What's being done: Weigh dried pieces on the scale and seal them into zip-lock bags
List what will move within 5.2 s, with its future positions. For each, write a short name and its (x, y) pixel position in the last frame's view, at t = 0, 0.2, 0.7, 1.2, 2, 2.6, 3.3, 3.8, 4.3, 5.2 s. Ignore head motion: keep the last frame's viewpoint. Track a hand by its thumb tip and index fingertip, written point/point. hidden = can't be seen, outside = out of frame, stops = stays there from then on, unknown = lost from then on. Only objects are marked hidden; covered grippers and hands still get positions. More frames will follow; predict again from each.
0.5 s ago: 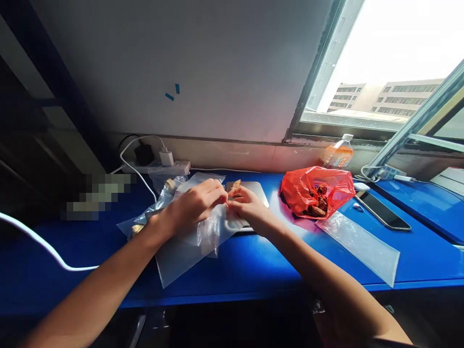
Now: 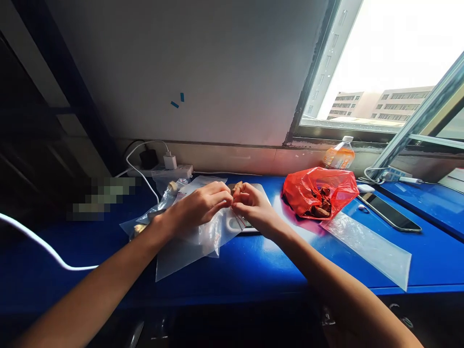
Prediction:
clear zip-lock bag with red seal: (194, 235) (200, 234) (201, 213) (202, 206) stops
small dark dried piece: hidden hidden hidden hidden (254, 199) (245, 188) (257, 186) (261, 188) (259, 189) (255, 191)
left hand: (229, 204)/(232, 207) (229, 203)/(232, 207) (225, 205)/(231, 202) (223, 239)/(241, 189) (224, 231)/(233, 181) (227, 232)/(237, 187) (227, 234)/(239, 189) (226, 232)/(239, 191) (228, 232)/(240, 193) (228, 233)/(241, 194)
right hand: (232, 208)/(237, 198) (235, 206)/(240, 203) (216, 230)/(221, 203) (239, 198)/(245, 174) (264, 196)/(258, 200) (253, 185)/(250, 187) (262, 184)/(261, 183) (263, 187)/(258, 181) (262, 186)/(257, 183) (255, 188)/(252, 187)

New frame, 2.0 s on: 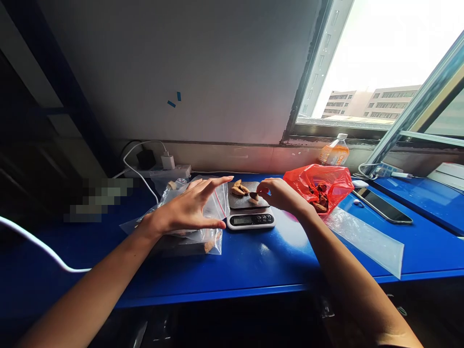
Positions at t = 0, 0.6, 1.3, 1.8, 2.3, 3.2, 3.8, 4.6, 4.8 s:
small dark dried piece: (253, 196) (245, 186) (257, 183) (260, 185) (258, 185) (254, 188) (245, 181) hidden hidden
left hand: (225, 228)/(233, 179) (228, 229)/(236, 184) (228, 231)/(238, 186) (227, 229)/(239, 188) (229, 229)/(240, 190) (230, 230)/(241, 191) (223, 222)/(230, 178) stops
right hand: (263, 193)/(257, 197) (252, 183)/(250, 185) (261, 181)/(260, 181) (262, 185)/(257, 178) (261, 183)/(256, 181) (254, 185)/(251, 185) (245, 178)/(243, 179) (231, 191)/(240, 173) (236, 190)/(241, 172)

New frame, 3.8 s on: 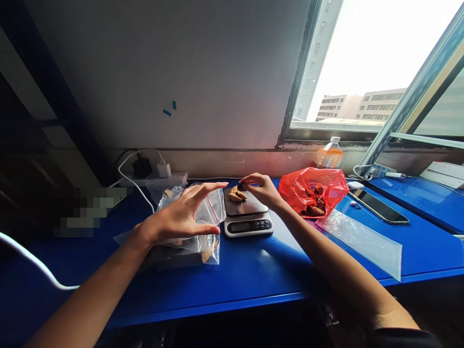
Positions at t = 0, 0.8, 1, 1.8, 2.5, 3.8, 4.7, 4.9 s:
clear zip-lock bag with red seal: (199, 208) (200, 209) (200, 210) (194, 210) (197, 213) (216, 216) (228, 212) (213, 208)
bunch of tan dried pieces: (236, 195) (235, 192) (237, 192) (221, 200) (199, 212) (217, 235) (237, 241) (222, 232)
left hand: (220, 231)/(226, 185) (221, 235)/(229, 191) (221, 235)/(227, 188) (221, 227)/(211, 170) (222, 222)/(210, 167) (208, 185)/(207, 194) (206, 183)/(201, 188) (194, 171)/(192, 177)
right hand: (242, 185)/(240, 185) (229, 198)/(237, 179) (234, 196)/(238, 178) (220, 213)/(214, 185) (220, 205)/(221, 188) (247, 187)/(247, 188) (250, 184)/(255, 174) (238, 207)/(246, 188)

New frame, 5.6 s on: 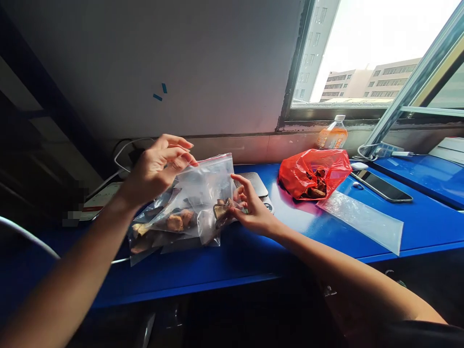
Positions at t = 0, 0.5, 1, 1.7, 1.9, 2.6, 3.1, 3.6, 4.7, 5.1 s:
clear zip-lock bag with red seal: (207, 196) (207, 228) (230, 243) (240, 196) (238, 193) (253, 178) (249, 186) (248, 187) (249, 218) (249, 219)
bunch of tan dried pieces: (224, 211) (221, 240) (243, 248) (246, 216) (233, 216) (245, 197) (242, 208) (245, 211) (254, 238) (253, 239)
left hand: (192, 158)/(197, 165) (205, 230)/(209, 233) (230, 247)/(231, 235) (208, 196)/(214, 198) (219, 174)/(220, 174) (232, 187)/(228, 189) (233, 189)/(227, 191) (229, 183)/(224, 188) (230, 185)/(227, 187) (232, 187)/(229, 187)
right hand: (228, 210)/(230, 177) (233, 219)/(221, 195) (235, 220)/(223, 210) (259, 191)/(256, 179) (253, 184)/(251, 173) (270, 163)/(270, 158) (267, 165)/(264, 166) (272, 158)/(271, 167) (240, 185)/(227, 172) (238, 187)/(225, 173)

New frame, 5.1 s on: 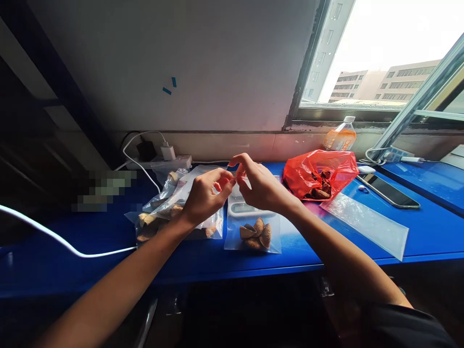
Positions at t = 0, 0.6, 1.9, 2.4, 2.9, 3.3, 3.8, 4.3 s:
clear zip-lock bag with red seal: (252, 215) (243, 197) (203, 179) stops
bunch of tan dried pieces: (255, 235) (243, 218) (201, 183) stops
left hand: (237, 182)/(233, 183) (225, 170)/(222, 172) (205, 174)/(203, 174) (202, 170)/(202, 170) (208, 174)/(207, 173) stops
right hand: (243, 183)/(230, 168) (261, 168)/(259, 156) (327, 180)/(322, 181) (330, 168)/(327, 169) (331, 175)/(328, 172) (329, 173)/(325, 171) (316, 164)/(308, 154) (312, 185)/(306, 179)

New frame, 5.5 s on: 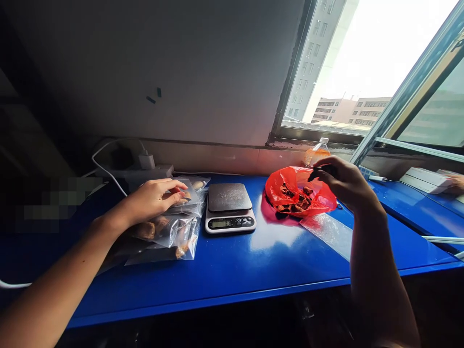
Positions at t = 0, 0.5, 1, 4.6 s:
bunch of dark brown dried pieces: (318, 174) (228, 194) stops
left hand: (184, 195)/(187, 191) (185, 196)/(188, 193) (188, 194)/(192, 190) (196, 183)/(199, 186)
right hand: (311, 175)/(307, 170) (229, 193)/(223, 191) (254, 173)/(254, 160) (294, 195)/(292, 198)

